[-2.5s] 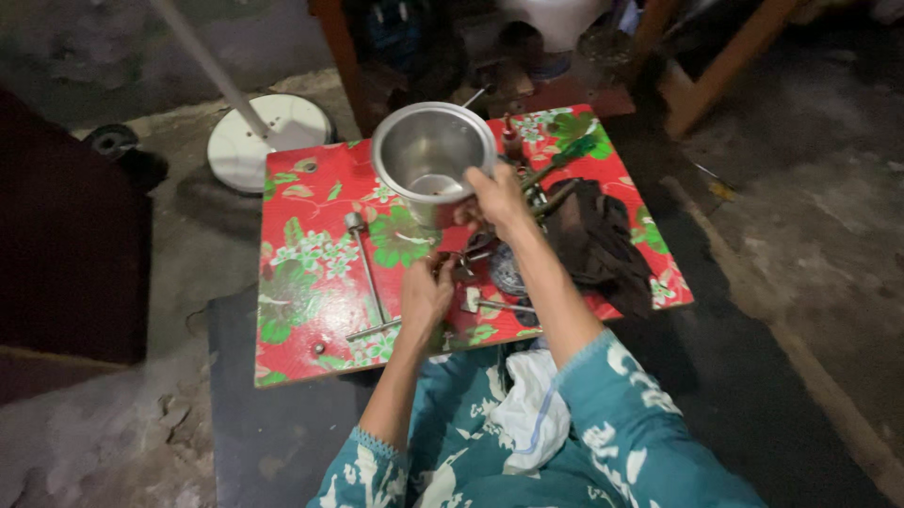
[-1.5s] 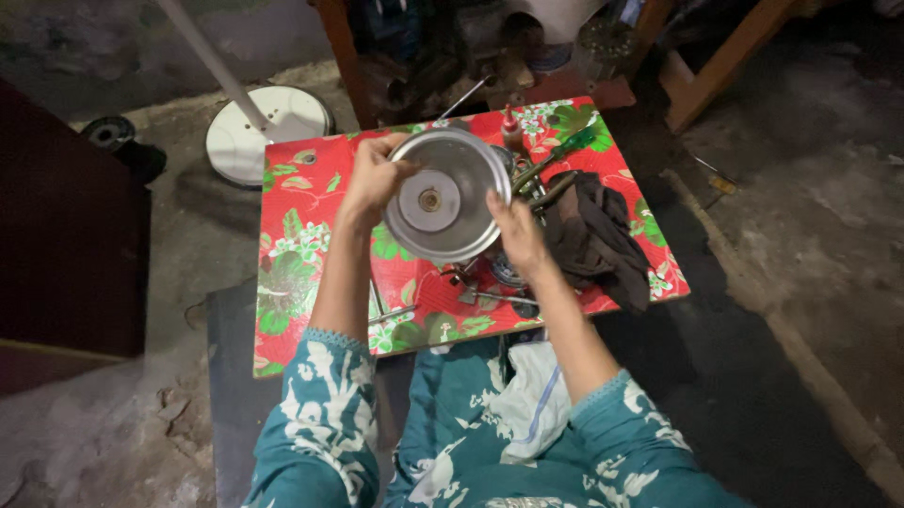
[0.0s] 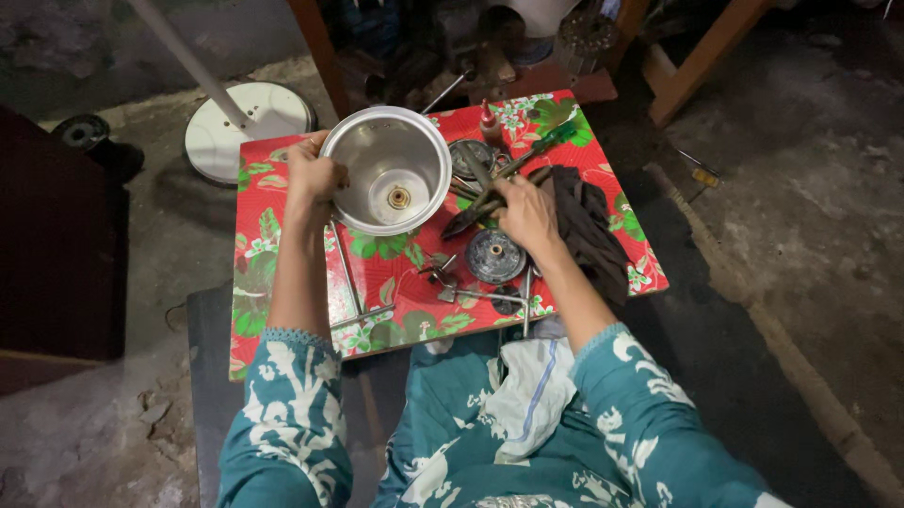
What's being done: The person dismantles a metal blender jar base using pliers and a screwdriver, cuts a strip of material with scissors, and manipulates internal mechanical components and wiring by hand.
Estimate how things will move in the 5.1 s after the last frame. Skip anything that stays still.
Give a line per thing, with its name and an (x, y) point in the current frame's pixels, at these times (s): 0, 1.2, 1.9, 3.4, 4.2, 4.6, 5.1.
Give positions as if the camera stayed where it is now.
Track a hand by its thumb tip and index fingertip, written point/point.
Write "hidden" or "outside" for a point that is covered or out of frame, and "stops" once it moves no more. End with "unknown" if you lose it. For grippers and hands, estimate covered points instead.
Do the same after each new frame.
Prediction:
steel blender jar with black handle: (386, 172) (390, 186) (393, 192) (389, 194) (383, 212) (386, 224) (374, 210)
yellow-handled scissors: hidden (477, 209) (469, 207) (529, 164) (509, 209) (505, 220) (504, 214)
olive-handled pliers: (483, 202) (467, 164) stops
short metal T-handle wrench: (489, 296) (489, 296) (489, 296) (489, 296) (489, 296) (489, 296) (457, 303)
left hand: (344, 170)/(351, 143) (346, 183)/(353, 150) (350, 190)/(357, 153) (349, 200)/(348, 161) (348, 208)/(339, 202) (351, 211)/(324, 197) (317, 195)/(324, 197)
right hand: (494, 213)/(495, 188) (487, 208)/(484, 198) (478, 208)/(484, 193) (557, 76)/(552, 71) (570, 170)/(572, 160) (579, 186)/(578, 161) (460, 316)/(468, 302)

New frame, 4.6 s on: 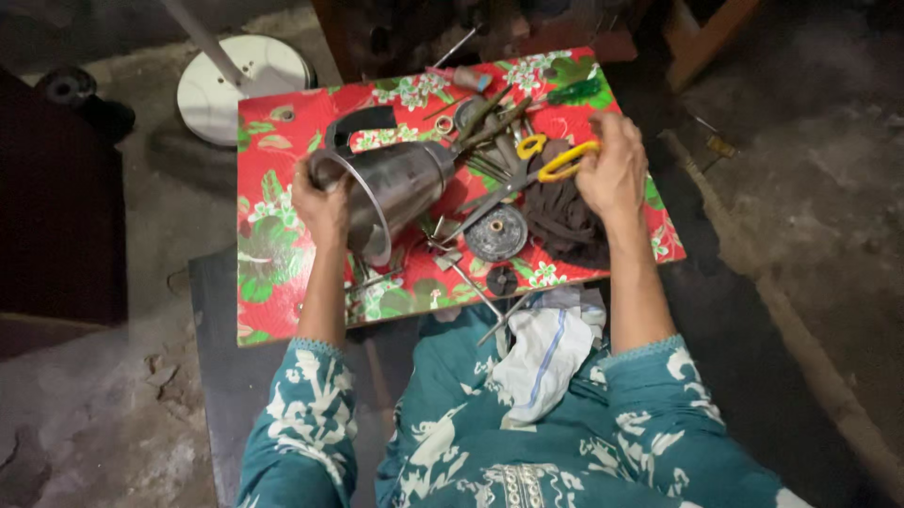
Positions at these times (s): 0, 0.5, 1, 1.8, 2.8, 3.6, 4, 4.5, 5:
steel blender jar with black handle: (387, 189) (375, 173) (374, 164) (383, 164) (388, 151) (407, 146) (402, 137) stops
yellow-handled scissors: (514, 186) (514, 180) (514, 180) (514, 180) (513, 147) (487, 136) (518, 147) (515, 173) (517, 184)
short metal T-handle wrench: (476, 289) (468, 275) (468, 277) (488, 146) (511, 95) stops
left hand: (351, 175)/(322, 159) (315, 157)/(322, 159) (347, 150)/(354, 168) (314, 132)/(326, 133) (332, 105)/(340, 118) (440, 196)/(411, 99) (421, 182)/(413, 92) stops
right hand: (592, 151)/(593, 123) (464, 286)/(472, 271) (465, 285)/(470, 274) (508, 156)/(492, 142) (508, 158)/(503, 141) (445, 123)/(452, 106) (498, 140)/(517, 125) (488, 140)/(489, 146) (477, 163)/(488, 160)

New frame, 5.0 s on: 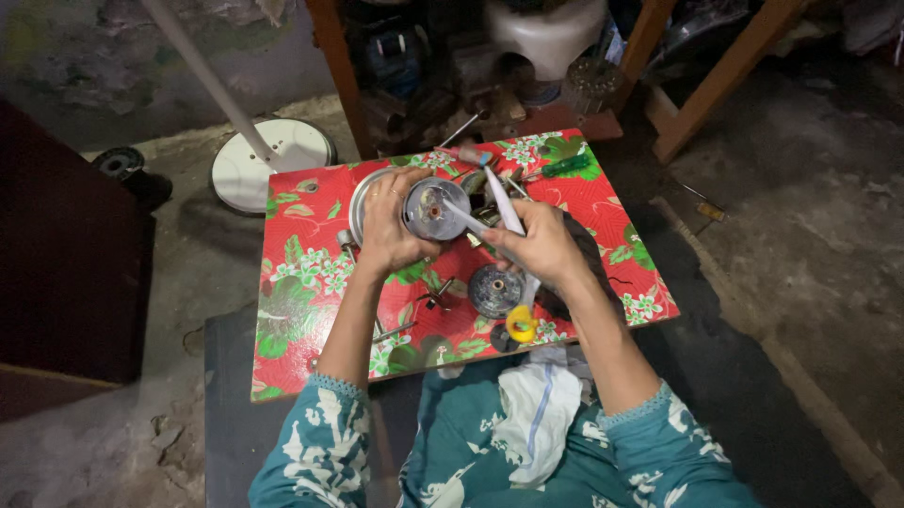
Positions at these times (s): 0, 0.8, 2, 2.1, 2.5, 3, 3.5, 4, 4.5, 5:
yellow-handled scissors: (520, 254) (555, 228) (537, 210) (542, 209) (540, 200) (549, 221) (541, 204) (540, 198) (535, 199) (543, 207)
left hand: (436, 246)/(426, 173) (456, 262)/(448, 186) (460, 257)/(444, 175) (459, 257)/(448, 178) (464, 255)/(447, 177) (462, 254)/(450, 178) (464, 255)/(449, 177) (463, 252)/(447, 178) (439, 272)/(464, 179) (453, 258)/(454, 186)
right hand: (484, 235)/(494, 232) (494, 219)/(504, 209) (478, 214)/(475, 204) (482, 214)/(484, 196) (484, 209)/(480, 197) (481, 216)/(484, 183) (483, 216)/(477, 202) (485, 212)/(479, 198) (482, 221)/(472, 214) (485, 218)/(475, 204)

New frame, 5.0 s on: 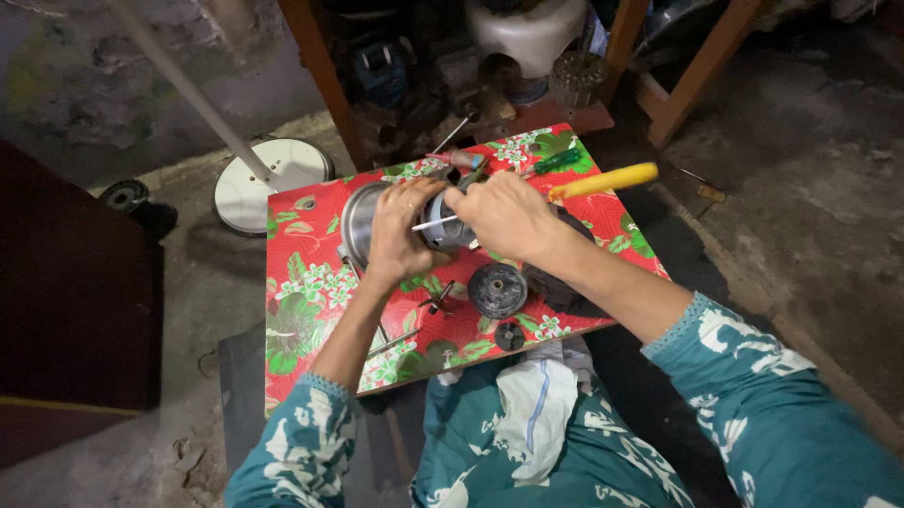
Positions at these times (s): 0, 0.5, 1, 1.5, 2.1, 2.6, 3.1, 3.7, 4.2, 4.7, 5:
yellow-handled scissors: (531, 199) (529, 203) (532, 200) (533, 198) (534, 192) (533, 206) (541, 207) (534, 193) (532, 212) (549, 217) (544, 214)
left hand: (448, 258)/(442, 186) (437, 273)/(445, 182) (447, 276)/(439, 191) (435, 274)/(440, 188) (453, 261)/(394, 169) (439, 268)/(428, 188) (443, 270)/(430, 194) (457, 255)/(387, 195) (410, 254)/(387, 225) (434, 259)/(409, 250) (438, 278)/(422, 243)
right hand: (475, 215)/(464, 203) (479, 224)/(470, 216) (481, 221)/(472, 216) (480, 220)/(467, 212) (483, 212)/(474, 205) (480, 222)/(470, 208) (479, 224)/(487, 208) (489, 216)/(481, 203) (483, 232)/(473, 208) (483, 223)/(493, 203) (495, 225)/(490, 217)

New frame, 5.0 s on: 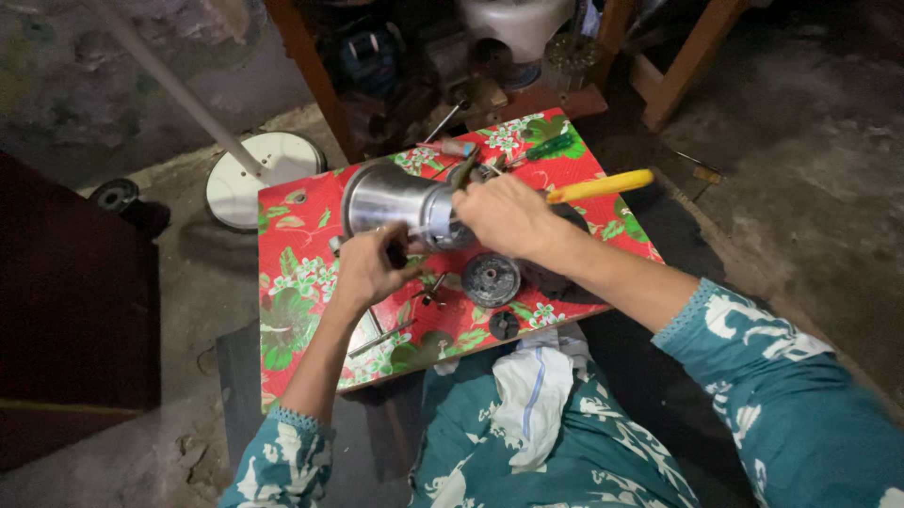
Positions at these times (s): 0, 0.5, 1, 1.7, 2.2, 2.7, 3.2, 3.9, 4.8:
steel blender jar with black handle: (403, 207) (388, 213) (390, 214) (391, 212) (397, 224) stops
yellow-handled scissors: (527, 203) (511, 216) (517, 212) (523, 210) (524, 193) (506, 202) (506, 220) (505, 217) (509, 224)
left hand: (424, 272)/(406, 237) (410, 260)/(390, 256) (416, 260)/(391, 261) (415, 261)/(397, 253) (452, 274)/(425, 273) (434, 264)/(417, 178) (439, 254)/(414, 180) stops
right hand: (478, 217)/(472, 208) (461, 218)/(462, 211) (460, 215)/(466, 206) (465, 218)/(472, 209) (467, 208)/(467, 206) (461, 233)/(468, 223) stops

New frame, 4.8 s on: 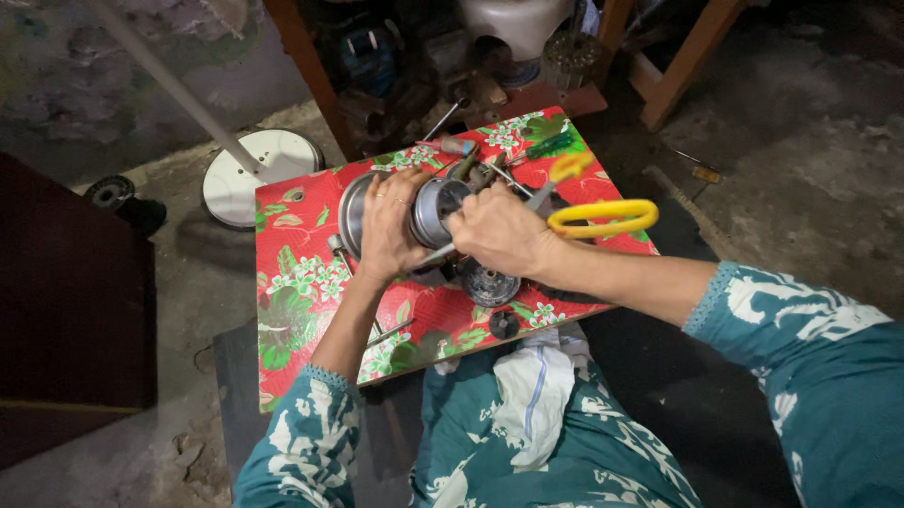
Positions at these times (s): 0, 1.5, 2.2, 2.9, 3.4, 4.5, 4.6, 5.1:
steel blender jar with black handle: (410, 216) (407, 215) (399, 218) (405, 216) (394, 209) (376, 207) stops
yellow-handled scissors: (520, 220) (527, 205) (539, 199) (515, 203) (503, 215) (495, 212) (487, 213) (475, 222)
left hand: (444, 250)/(425, 172) (444, 256)/(423, 173) (417, 255)/(398, 180) (432, 257)/(411, 178) (399, 231)/(379, 158) (458, 221)/(410, 190) (497, 264)/(451, 231) (446, 256)/(450, 242)
right hand: (470, 230)/(478, 222) (472, 215)/(471, 212) (500, 180)/(517, 182) (506, 187)/(511, 181) (497, 200)/(495, 182) (496, 214)/(487, 168) (485, 214)/(478, 167) (489, 249)/(464, 194)

